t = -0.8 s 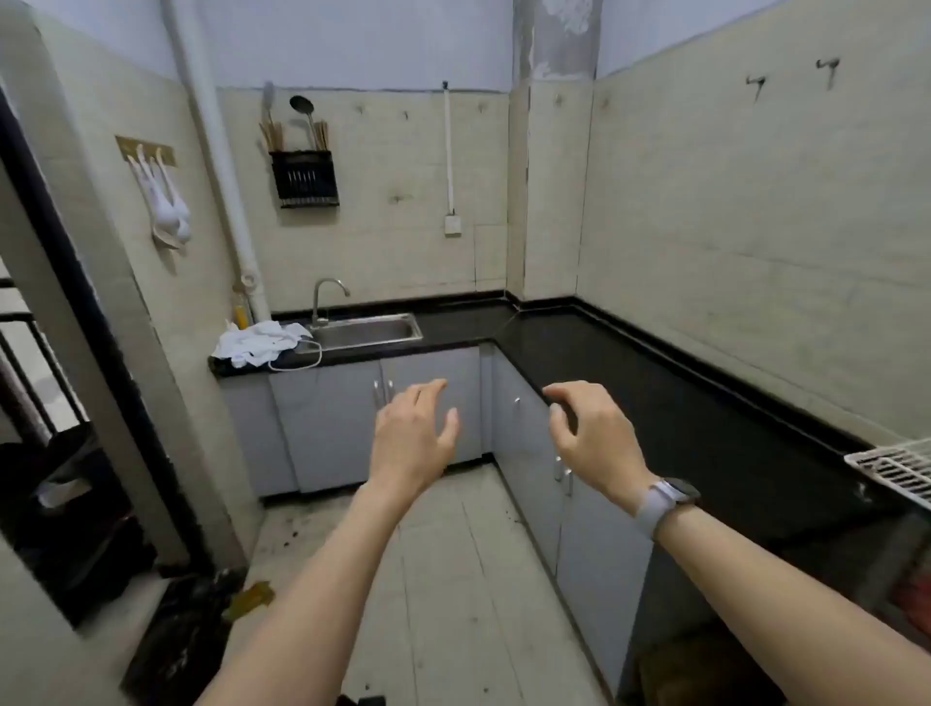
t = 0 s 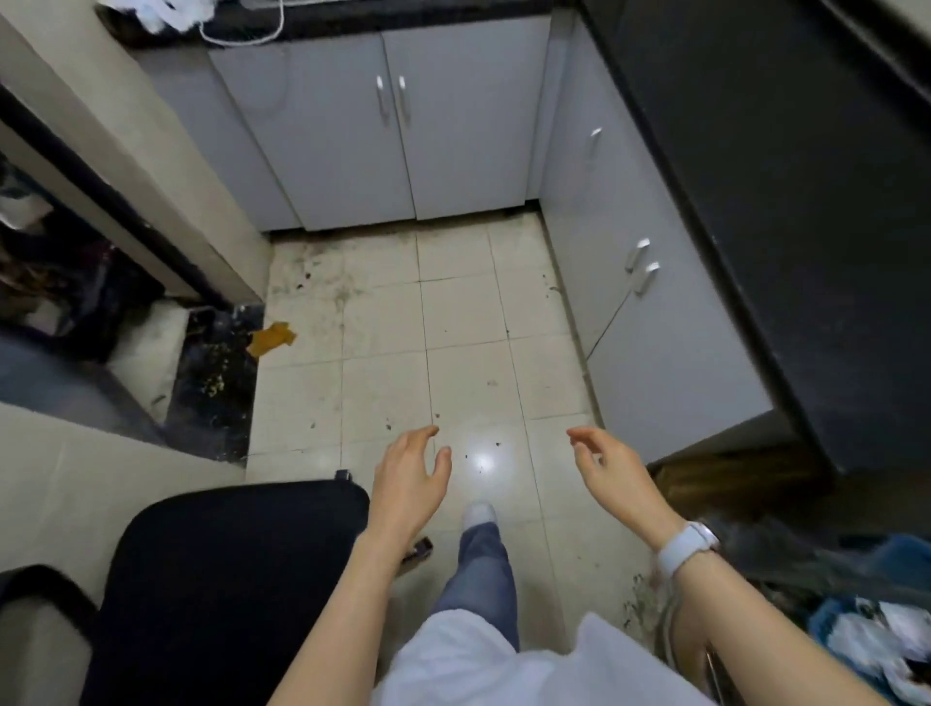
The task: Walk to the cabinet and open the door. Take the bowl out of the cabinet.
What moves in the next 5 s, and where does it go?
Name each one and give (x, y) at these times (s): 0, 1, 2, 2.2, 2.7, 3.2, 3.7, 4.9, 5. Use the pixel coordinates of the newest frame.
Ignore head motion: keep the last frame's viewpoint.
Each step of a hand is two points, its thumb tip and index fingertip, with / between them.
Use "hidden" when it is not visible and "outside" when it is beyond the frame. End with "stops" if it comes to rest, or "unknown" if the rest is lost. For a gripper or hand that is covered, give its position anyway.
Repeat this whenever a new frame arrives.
grey cabinet door: (572, 157) (572, 157) (572, 157) (573, 158) (545, 141) (524, 155) (490, 183) stops
white bowl with red patterned rim: hidden hidden hidden hidden (612, 125) (612, 125) (612, 125) (560, 127) (543, 116)
left hand: (444, 444)/(435, 422) (496, 77)/(493, 81) (587, 141)/(600, 141) (580, 143)/(594, 141) (516, 85)/(524, 93) (483, 60)/(491, 42) (537, 123)/(552, 112) (525, 134)/(534, 132) (514, 124)/(527, 125)
right hand: (577, 440)/(566, 427) (559, 84)/(555, 88) (614, 134)/(627, 162) (598, 144)/(617, 159) (511, 112)/(523, 103) (489, 106)/(492, 104) (548, 152)/(552, 149) (547, 163)/(550, 167) (526, 162)/(530, 164)

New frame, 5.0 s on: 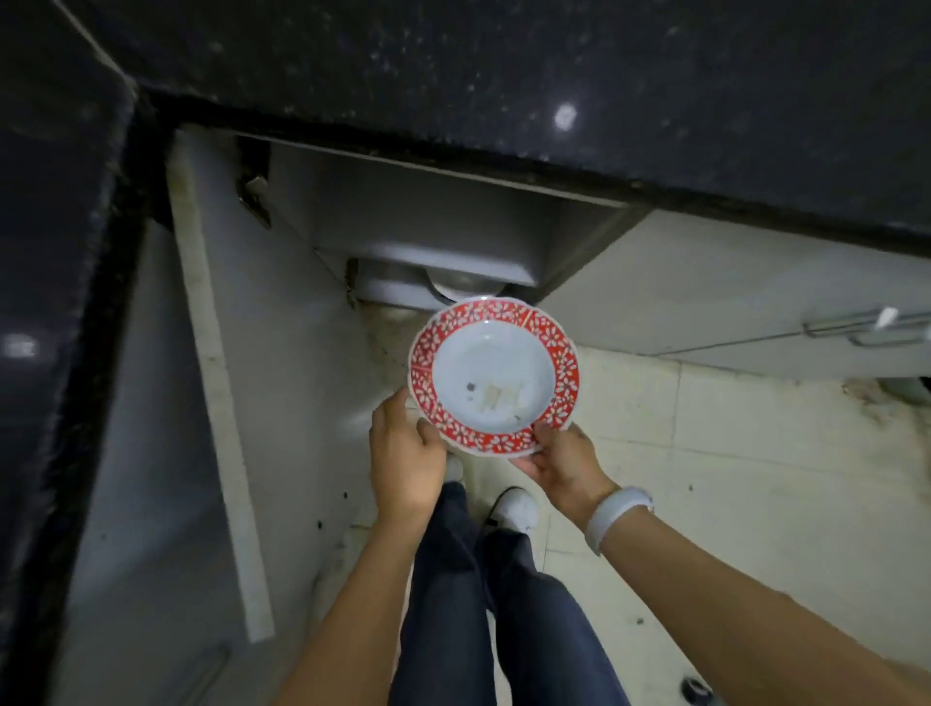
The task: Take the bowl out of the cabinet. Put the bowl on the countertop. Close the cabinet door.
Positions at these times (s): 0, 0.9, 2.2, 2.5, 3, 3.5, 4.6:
grey cabinet door: (281, 371) (281, 371) (281, 371) (281, 371) (281, 371) (281, 371) (303, 317)
white bowl with red patterned rim: (493, 376) outside outside outside outside outside hidden
left hand: (422, 422)/(416, 383) outside outside outside outside outside outside
right hand: (529, 423)/(527, 414) outside outside outside outside outside (343, 543)/(235, 541)

